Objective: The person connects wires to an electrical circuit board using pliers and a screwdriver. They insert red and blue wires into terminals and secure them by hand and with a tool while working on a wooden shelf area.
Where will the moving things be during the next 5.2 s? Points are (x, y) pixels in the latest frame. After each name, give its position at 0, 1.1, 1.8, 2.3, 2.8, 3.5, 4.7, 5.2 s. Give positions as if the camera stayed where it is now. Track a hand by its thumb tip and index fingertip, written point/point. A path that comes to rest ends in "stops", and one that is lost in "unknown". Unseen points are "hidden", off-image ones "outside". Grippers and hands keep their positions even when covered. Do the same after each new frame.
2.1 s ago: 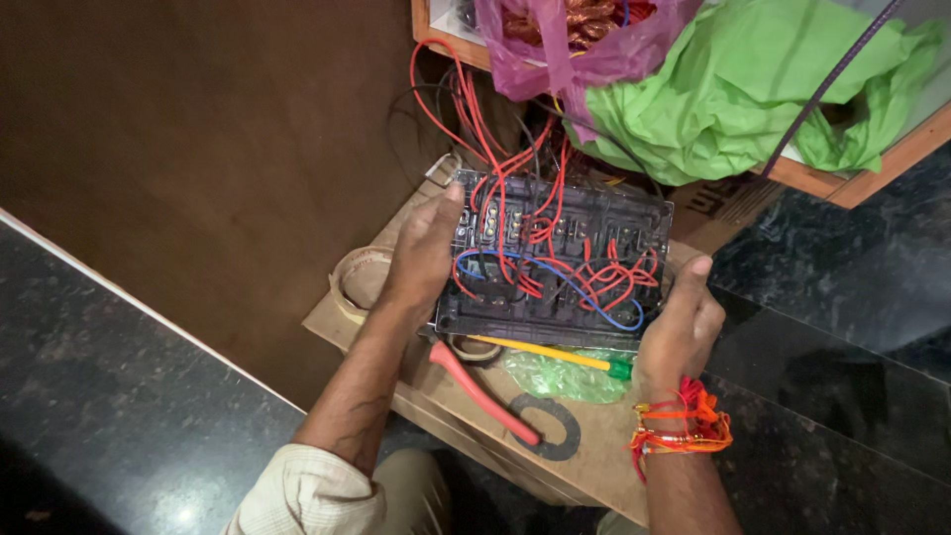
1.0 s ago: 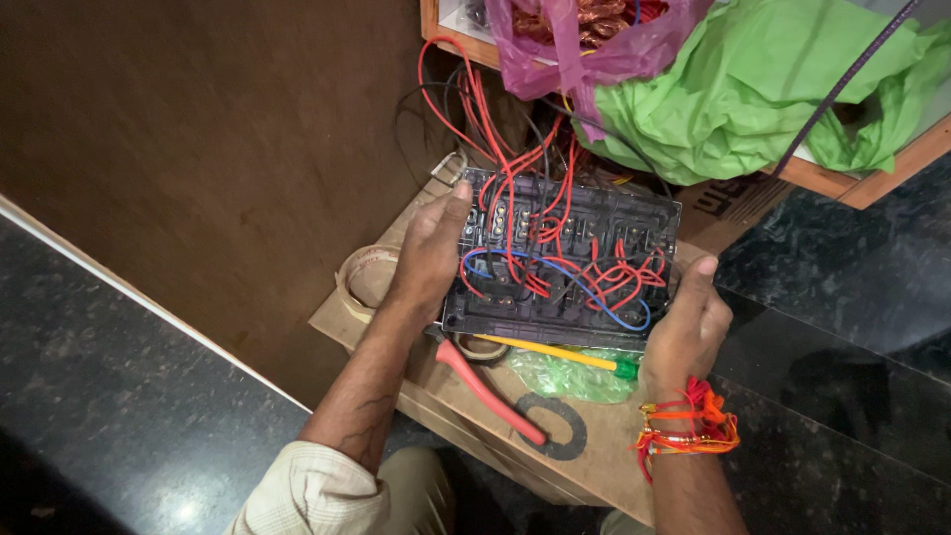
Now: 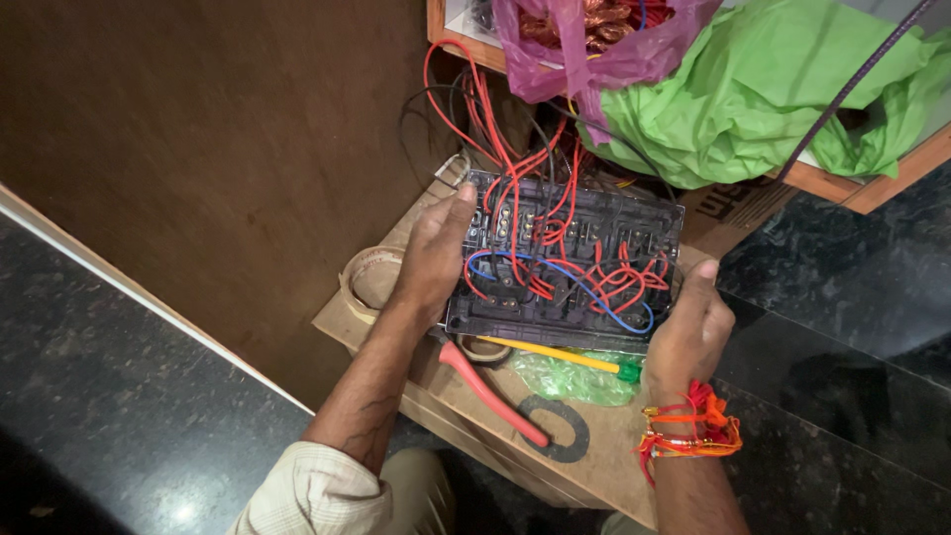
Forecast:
left hand: (466, 190)/(504, 208) (465, 191)/(501, 208) (471, 194)/(500, 207) (474, 188)/(505, 187) (469, 196)/(500, 199) (472, 197)/(498, 192) (454, 191)/(486, 186) (458, 194)/(490, 198)
right hand: (712, 267)/(660, 264) (698, 281)/(663, 263) (704, 287)/(667, 271) (707, 276)/(673, 293) (701, 279)/(661, 270) (707, 277)/(667, 266) (712, 287)/(659, 266) (712, 288)/(656, 285)

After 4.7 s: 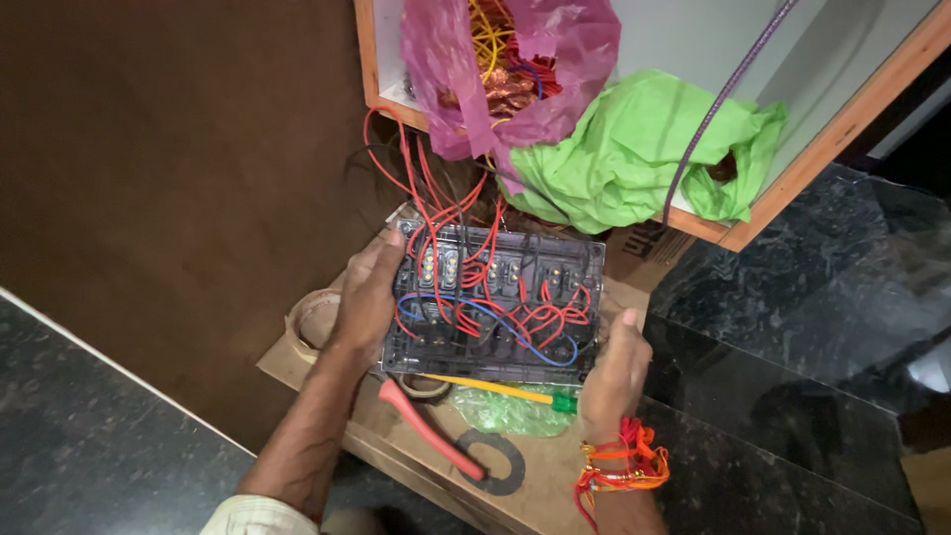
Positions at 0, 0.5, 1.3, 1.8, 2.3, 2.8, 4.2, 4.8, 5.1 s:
black switchboard with red and blue wires: (496, 303) (495, 301) (484, 286) (481, 292) stops
small translucent yellow screwdriver: hidden hidden (511, 378) (521, 377) (647, 319) (617, 296) (608, 279) (591, 287) (591, 292)
long screwdriver with green handle and yellow shaft: (523, 394) (523, 394) (512, 393) (516, 410) stops
left hand: (396, 235)/(428, 230) (400, 238)/(431, 241) (382, 237)/(416, 238) (384, 238)/(415, 238) (392, 238)/(426, 242) (394, 240)/(427, 246) (393, 240)/(430, 245) (394, 244)/(430, 254) (396, 241)/(430, 253)
right hand: (630, 314)/(588, 297) (632, 315)/(587, 315) (538, 389)/(522, 371) (531, 397)/(529, 374) (636, 313)/(644, 295) (604, 287)/(632, 279) (578, 277)/(634, 236) (586, 288)/(656, 236) (594, 282)/(641, 243)

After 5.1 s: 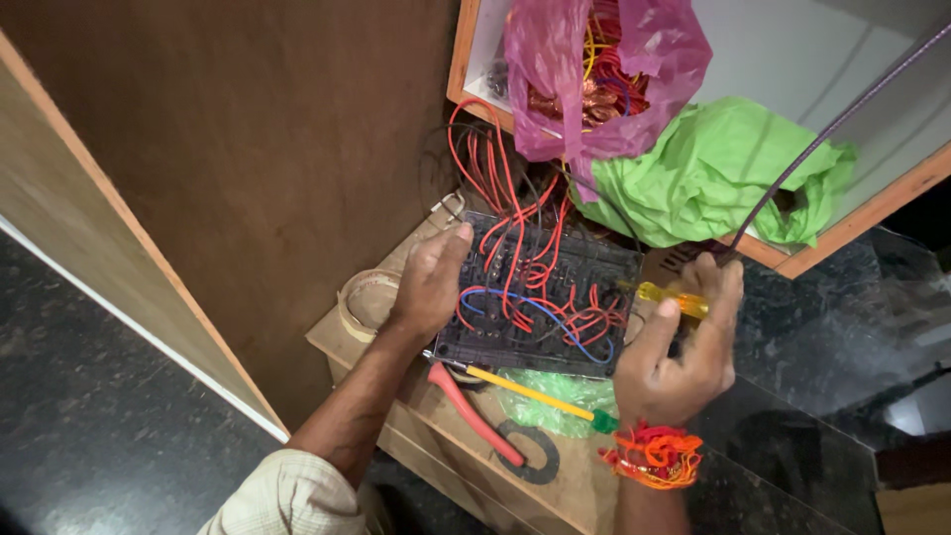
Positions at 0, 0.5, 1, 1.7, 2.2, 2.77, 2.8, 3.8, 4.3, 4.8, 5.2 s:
small translucent yellow screwdriver: (669, 299) (673, 285) (669, 283) (674, 281) (673, 273) (681, 273) (677, 272) (683, 294) (643, 289) (631, 271) (633, 282)
right hand: (670, 290)/(728, 258) (664, 273)/(724, 249) (667, 267)/(719, 245) (652, 265)/(706, 245) (657, 271)/(697, 247) (667, 267)/(703, 247) (669, 265)/(704, 239) (657, 279)/(687, 268) (621, 276)/(657, 264) (613, 273)/(647, 251) (611, 277)/(645, 267)

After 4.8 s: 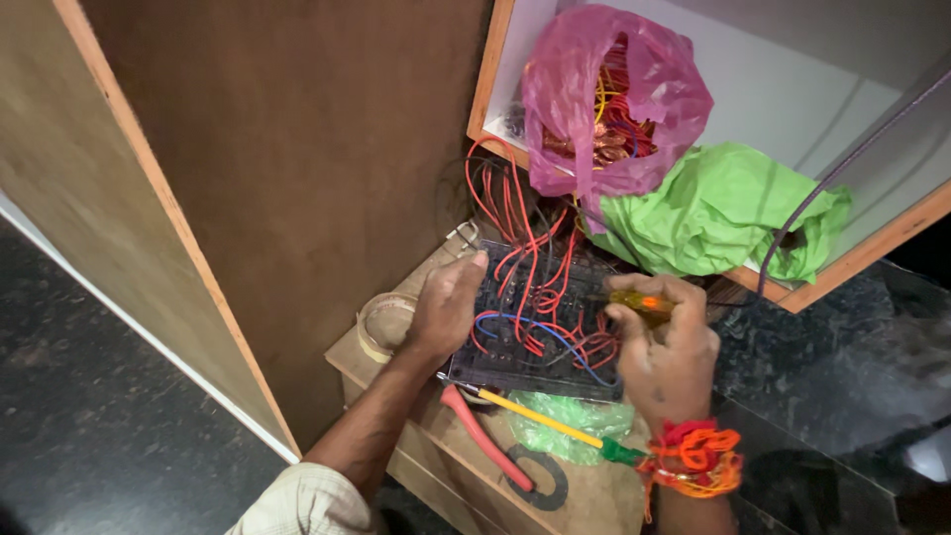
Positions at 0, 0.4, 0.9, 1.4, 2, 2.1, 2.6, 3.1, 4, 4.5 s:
small translucent yellow screwdriver: (637, 302) (640, 311) (647, 330) (635, 319) (628, 315) (637, 310) (654, 323) (663, 335) (569, 313) (584, 306)
right hand: (621, 302)/(653, 283) (618, 306)/(651, 299) (626, 319)/(661, 314) (605, 304)/(656, 300) (602, 301)/(636, 292) (610, 307)/(641, 294) (620, 307)/(660, 310) (638, 316)/(702, 311) (533, 306)/(575, 299) (540, 294)/(583, 294)

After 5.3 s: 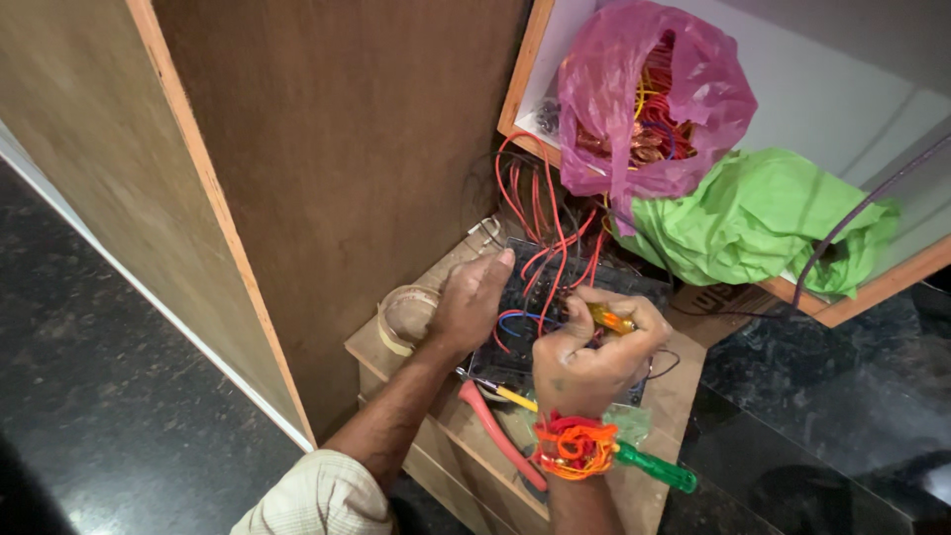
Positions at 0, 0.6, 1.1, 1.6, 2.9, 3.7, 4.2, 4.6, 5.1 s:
small translucent yellow screwdriver: (606, 318) (614, 326) (589, 309) (592, 299) (659, 405) (671, 425) (664, 410) stops
right hand: (584, 299)/(613, 303) (584, 313)/(632, 315) (578, 298)/(601, 294) (567, 289)/(580, 283) (648, 399)/(693, 396) (642, 409)/(697, 418) (634, 387)/(688, 395) (634, 396)/(690, 404) (627, 394)/(683, 401)

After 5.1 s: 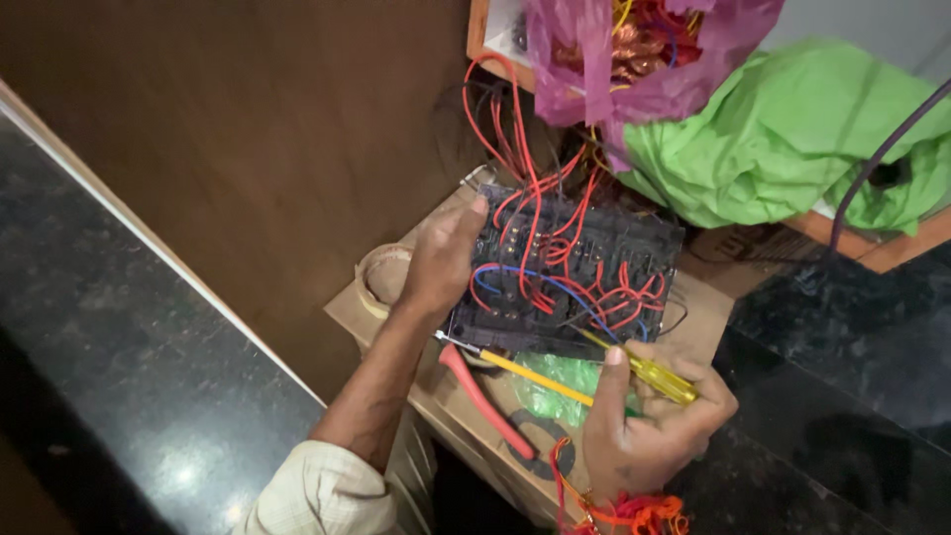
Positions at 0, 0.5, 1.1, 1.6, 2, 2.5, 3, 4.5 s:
black switchboard with red and blue wires: (566, 278) (565, 278) (564, 281) (560, 292) stops
small translucent yellow screwdriver: (652, 373) (648, 369) (635, 356) (621, 336) (630, 347) (641, 355) (648, 364) (723, 385)
right hand: (616, 352)/(679, 359) (609, 349)/(674, 353) (608, 351)/(663, 349) (597, 328)/(640, 320) (604, 334)/(649, 338) (611, 341)/(661, 350) (620, 353)/(664, 353) (693, 364)/(753, 377)

